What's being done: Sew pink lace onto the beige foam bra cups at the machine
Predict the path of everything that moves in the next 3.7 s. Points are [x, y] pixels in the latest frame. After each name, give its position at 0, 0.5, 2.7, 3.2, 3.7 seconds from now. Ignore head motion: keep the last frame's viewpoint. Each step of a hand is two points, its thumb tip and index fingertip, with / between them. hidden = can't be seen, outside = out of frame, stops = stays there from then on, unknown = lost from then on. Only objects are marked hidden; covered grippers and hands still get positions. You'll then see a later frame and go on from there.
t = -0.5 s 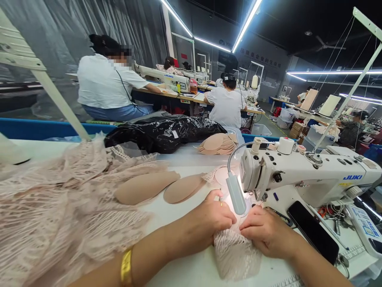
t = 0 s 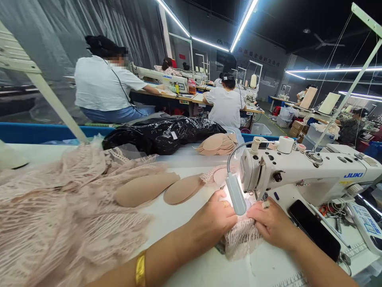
beige foam bra cup with pink lace: [241, 231] [240, 222] [231, 206] [226, 203] [230, 209]
right hand: [259, 219]/[248, 222] [262, 211]/[252, 213] [261, 210]/[252, 211] [256, 225]/[252, 235] [255, 220]/[246, 221]

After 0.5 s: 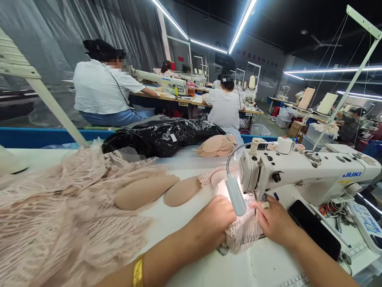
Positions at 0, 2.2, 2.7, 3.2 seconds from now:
beige foam bra cup with pink lace: [241, 223] [231, 207] [226, 205] [230, 210]
right hand: [262, 212]/[253, 214] [261, 211]/[253, 212] [256, 226]/[253, 236] [256, 221]/[246, 223]

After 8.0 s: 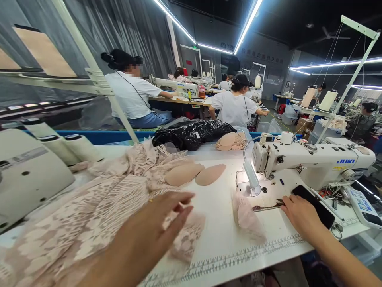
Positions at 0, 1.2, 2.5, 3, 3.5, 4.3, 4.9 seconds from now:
beige foam bra cup with pink lace: [248, 217] [223, 246] [219, 235] [223, 232] [230, 202] [234, 211] [235, 210]
right hand: [283, 204]/[283, 204] [240, 213]/[244, 220] [242, 198]/[244, 206] [237, 209]/[243, 211] [249, 202]/[240, 206] [256, 204]/[249, 210] [257, 203]/[249, 207]

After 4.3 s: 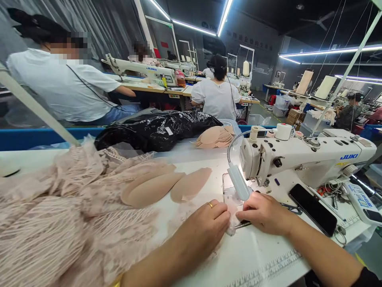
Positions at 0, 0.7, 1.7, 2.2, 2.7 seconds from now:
beige foam bra cup with pink lace: [224, 219] [225, 218] [236, 207] [228, 227] [216, 259]
left hand: [223, 219]/[225, 232] [229, 215]/[237, 217] [237, 195]/[242, 198] unknown
right hand: [249, 212]/[241, 220] [250, 211]/[241, 217] [250, 204]/[248, 206] unknown

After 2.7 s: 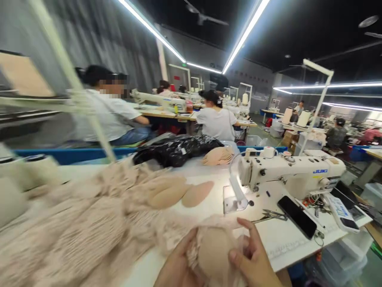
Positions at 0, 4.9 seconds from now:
beige foam bra cup with pink lace: [215, 251] [237, 228]
right hand: [227, 259]/[233, 225] [247, 222]/[247, 230]

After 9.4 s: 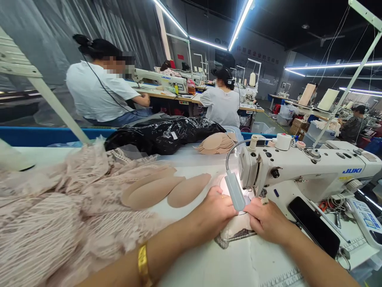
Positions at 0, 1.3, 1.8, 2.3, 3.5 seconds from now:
beige foam bra cup with pink lace: [233, 214] [184, 254] [169, 260] [171, 284] outside
right hand: [255, 216]/[245, 219] [188, 245]/[176, 237] [190, 240]/[197, 239] [205, 248]/[218, 246] [211, 248]/[217, 244]

